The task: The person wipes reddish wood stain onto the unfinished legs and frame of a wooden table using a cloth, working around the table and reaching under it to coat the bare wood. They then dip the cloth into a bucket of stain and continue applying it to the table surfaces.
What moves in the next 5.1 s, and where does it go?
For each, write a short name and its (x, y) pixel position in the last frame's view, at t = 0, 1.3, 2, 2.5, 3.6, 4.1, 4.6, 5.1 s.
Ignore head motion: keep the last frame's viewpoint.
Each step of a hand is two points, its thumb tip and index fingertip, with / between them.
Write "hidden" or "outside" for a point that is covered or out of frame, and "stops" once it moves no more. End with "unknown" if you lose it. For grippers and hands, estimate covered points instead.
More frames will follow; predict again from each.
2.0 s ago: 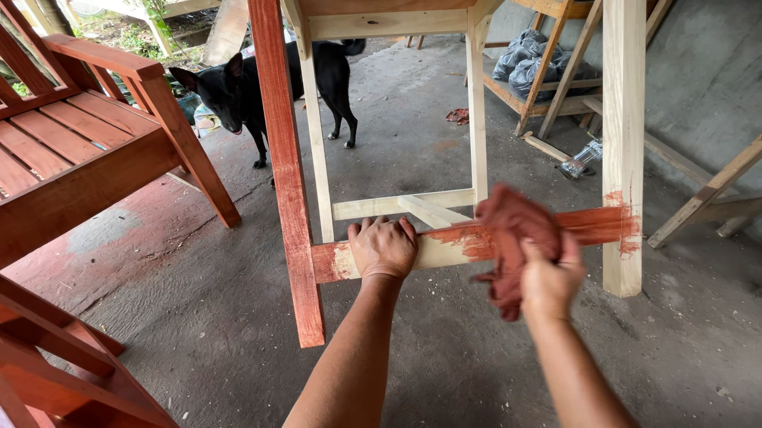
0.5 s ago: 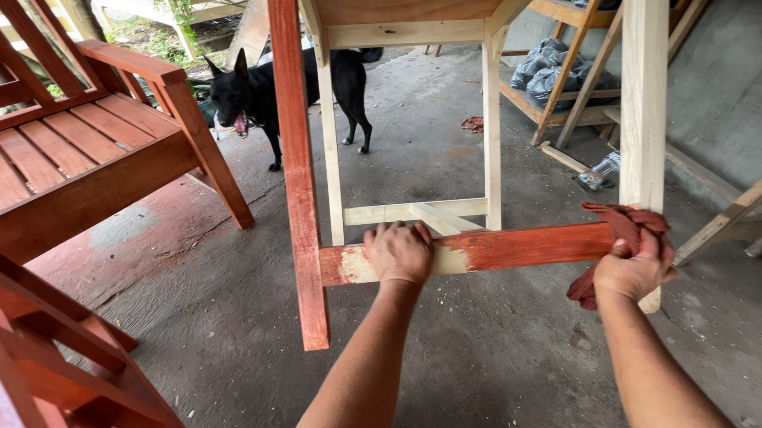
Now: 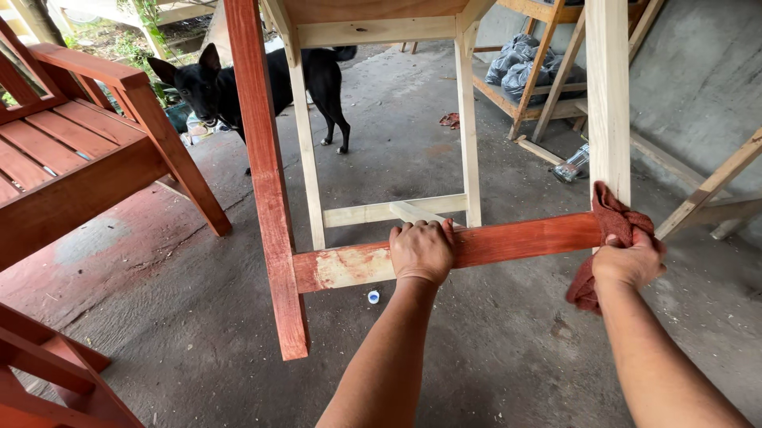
red-stained cloth: (612, 235) (613, 273) (613, 291) (539, 327) (583, 279) (604, 260) (589, 259) (600, 255)
partly stained wooden table: (452, 247) (456, 242) (453, 239) (450, 232) (457, 241) (454, 233) (457, 232) (454, 226)
left hand: (445, 220)/(434, 239) (445, 213)/(435, 233) (442, 211)/(431, 232) (441, 205)/(429, 225) (448, 213)/(436, 233) (444, 206)/(432, 224) (446, 207)/(434, 227) (443, 200)/(430, 218)
right hand: (606, 235)/(620, 225) (628, 249)/(639, 230) (620, 288)/(634, 264) (566, 305)/(574, 293) (605, 258)/(613, 243) (605, 288)/(601, 255) (591, 269)/(582, 253) (606, 265)/(592, 249)

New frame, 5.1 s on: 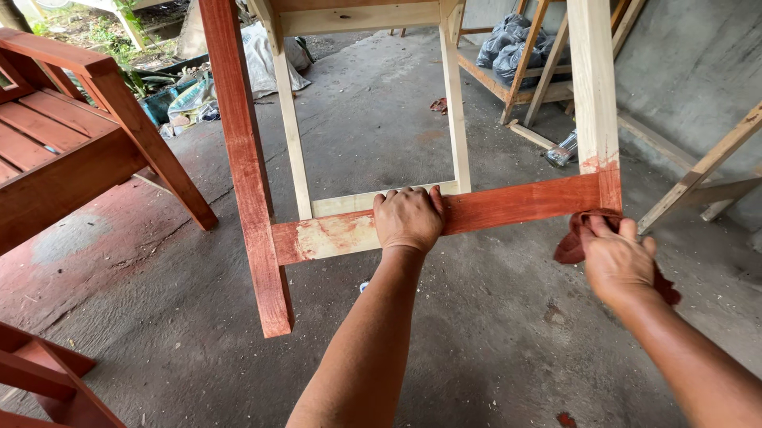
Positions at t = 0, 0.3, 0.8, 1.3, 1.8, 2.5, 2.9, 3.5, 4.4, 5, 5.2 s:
red-stained cloth: (593, 240) (596, 255) (592, 253) (592, 248) (597, 254) (644, 253) (618, 182) (615, 255) (593, 214) (496, 215) (450, 222)
left hand: (434, 188)/(421, 207) (432, 190)/(420, 212) (438, 195)/(426, 214) (440, 195)/(428, 215) (438, 192)/(427, 210) (438, 189)/(426, 209) (440, 195)/(428, 214) (436, 196)/(425, 216) (441, 197)/(431, 216) (436, 201)/(423, 184) (449, 214)/(437, 183)
right hand: (599, 250)/(585, 234) (589, 270)/(577, 256) (584, 264)/(577, 252) (587, 255)/(577, 241) (595, 258)/(578, 261) (639, 236)/(629, 213) (619, 184)/(637, 155) (609, 285)/(623, 254) (597, 201)/(613, 183) (481, 234)/(499, 208) (440, 250)/(456, 213)

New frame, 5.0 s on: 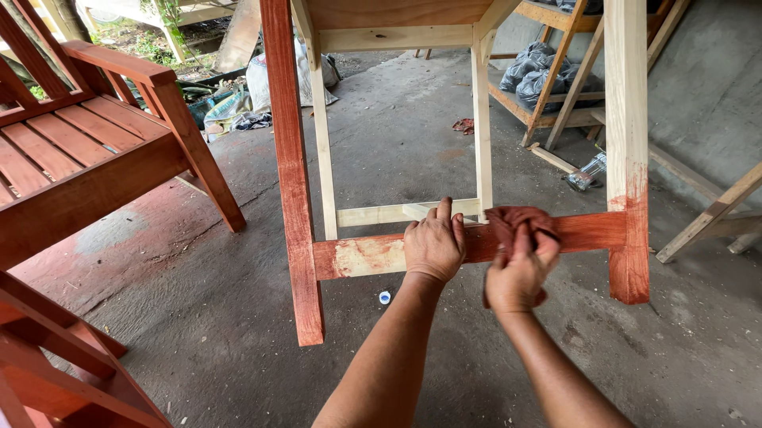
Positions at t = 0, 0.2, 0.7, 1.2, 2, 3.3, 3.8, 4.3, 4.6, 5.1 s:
red-stained cloth: (517, 232) (471, 236) (478, 252) (472, 255) (401, 235) (352, 244) (457, 236) (365, 243) stops
left hand: (459, 215)/(446, 198) (471, 228)/(461, 198) (468, 226)/(467, 210) (454, 219)/(448, 211) (446, 256)/(427, 214) (380, 240)/(362, 211) (491, 241)/(492, 206) (383, 240)/(372, 211) (383, 227)/(370, 211) (385, 227)/(371, 205)
right hand: (501, 250)/(519, 226) (460, 263)/(477, 228) (520, 240)/(509, 207) (497, 255)/(503, 206) (497, 254)/(501, 206) (502, 263)/(507, 217) (505, 257)/(512, 218) (504, 264)/(510, 217) (502, 259)/(508, 211) (420, 266)/(427, 274)

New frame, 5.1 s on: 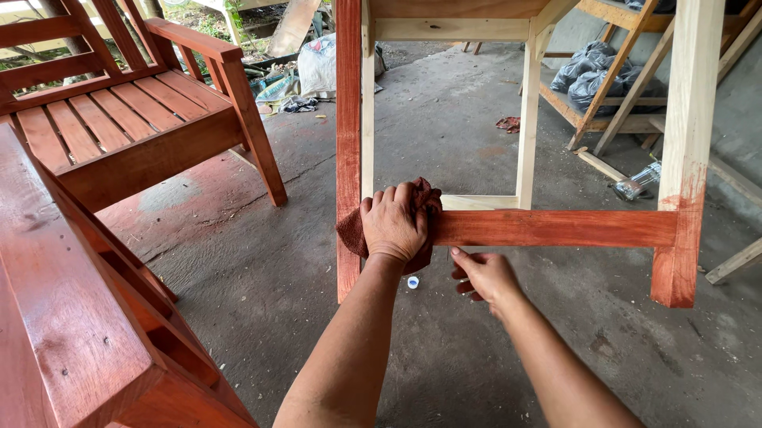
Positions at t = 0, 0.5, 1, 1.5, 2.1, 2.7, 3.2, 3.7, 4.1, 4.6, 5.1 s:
red-stained cloth: (402, 221) (410, 225) (410, 223) (409, 223) (465, 218) (390, 231) (456, 221) (415, 232) (410, 233) (471, 232) (448, 219)
partly stained wooden table: (512, 228) (522, 231) (521, 229) (514, 233) (509, 229) (504, 239) (505, 238) (505, 240) (502, 242) (503, 241) (485, 225)
left hand: (421, 211)/(410, 189) (428, 216)/(414, 193) (427, 215)/(412, 191) (425, 218)/(410, 194) (482, 227)/(476, 195) (405, 212)/(393, 195) (474, 204)/(459, 196) (429, 219)/(420, 198) (443, 220)/(428, 200) (515, 222)/(505, 193) (498, 218)/(489, 187)
right hand: (451, 253)/(456, 263) (450, 250)/(450, 243) (478, 269)/(468, 286) (519, 258)/(527, 205) (511, 255)/(522, 208) (505, 262)/(513, 216) (510, 263)/(520, 215) (508, 266)/(521, 213) (506, 267)/(522, 210) (507, 249)/(528, 197) (580, 238)/(595, 211)

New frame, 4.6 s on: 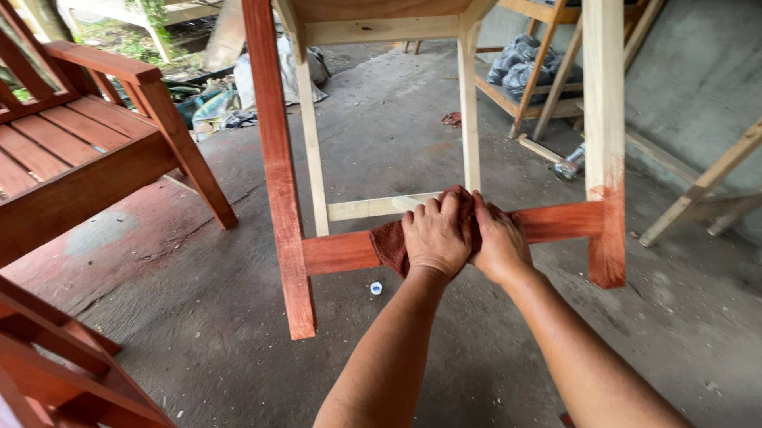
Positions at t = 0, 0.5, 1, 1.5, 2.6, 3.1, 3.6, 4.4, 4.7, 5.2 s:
red-stained cloth: (426, 233) (403, 222) (406, 216) (421, 239) (355, 279) (362, 299) (368, 340) (380, 387) (406, 366) (451, 343)
partly stained wooden table: (458, 238) (443, 225) (440, 216) (448, 245) (455, 277) (457, 301) (456, 351) (459, 397) (442, 320) (419, 128)
left hand: (466, 218)/(454, 191) (451, 215)/(439, 186) (449, 210)/(440, 179) (458, 243)/(446, 207) (366, 260)/(351, 247) (375, 284)/(360, 267) (380, 328)/(369, 303) (379, 351)/(367, 346) (402, 336)/(391, 329) (452, 321)/(442, 307)
right hand: (463, 245)/(477, 191) (528, 226)/(539, 198) (565, 227)/(578, 212) (526, 231)/(536, 205) (464, 292)/(471, 251) (473, 312)/(458, 259) (479, 353)/(474, 297) (476, 405)/(472, 348) outside/(469, 375) (493, 370)/(502, 335)

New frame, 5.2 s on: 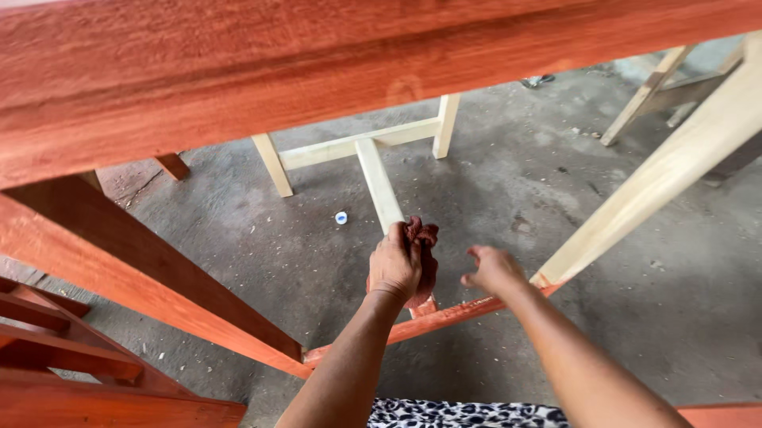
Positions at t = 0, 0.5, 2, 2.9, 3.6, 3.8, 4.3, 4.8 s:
red-stained cloth: (419, 262) (504, 201) (526, 267) outside outside outside outside outside
left hand: (417, 241)/(407, 229) (504, 196)/(482, 168) (535, 245)/(533, 234) outside outside outside outside outside
right hand: (463, 282)/(471, 250) (531, 164)/(538, 167) (550, 228)/(526, 253) outside outside outside outside outside

